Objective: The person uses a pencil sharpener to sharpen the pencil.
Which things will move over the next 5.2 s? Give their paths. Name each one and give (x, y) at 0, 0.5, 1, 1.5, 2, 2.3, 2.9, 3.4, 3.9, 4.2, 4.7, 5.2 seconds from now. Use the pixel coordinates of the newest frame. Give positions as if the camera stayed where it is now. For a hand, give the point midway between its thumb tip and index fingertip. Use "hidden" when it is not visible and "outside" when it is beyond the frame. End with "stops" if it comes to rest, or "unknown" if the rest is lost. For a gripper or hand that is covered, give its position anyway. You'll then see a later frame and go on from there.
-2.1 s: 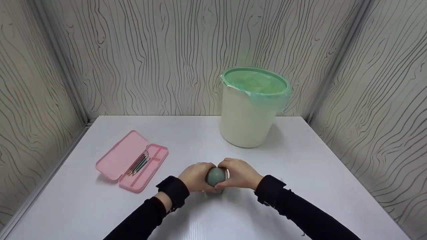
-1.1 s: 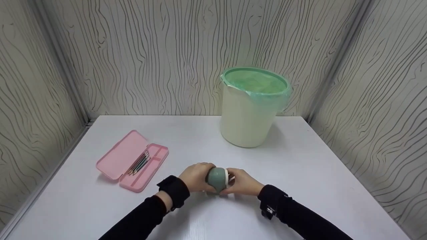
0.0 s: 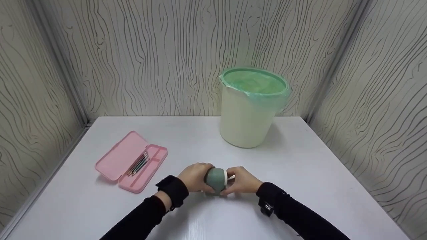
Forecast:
transparent shavings drawer: hidden (225, 184) (235, 183) (243, 176) (254, 130) (264, 95) (274, 82) (263, 77) (264, 78) (264, 79) (265, 80) (274, 81)
right hand: (226, 193) (228, 192) (244, 190) (253, 183) (265, 139) (274, 106) (284, 93) (274, 79) (269, 83) (269, 85) (276, 83) (284, 89)

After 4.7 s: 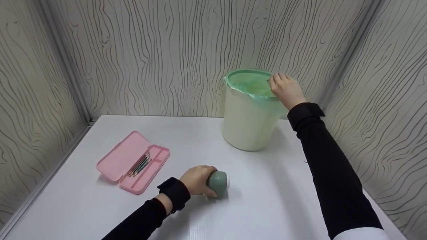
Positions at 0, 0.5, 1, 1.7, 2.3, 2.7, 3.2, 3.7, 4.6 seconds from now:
transparent shavings drawer: (270, 83) (280, 84) (282, 88) (257, 148) (238, 188) (232, 189) (231, 189) (227, 190) hidden
right hand: (281, 86) (290, 93) (292, 98) (269, 156) (248, 193) (241, 195) (237, 194) (227, 196) (225, 197)

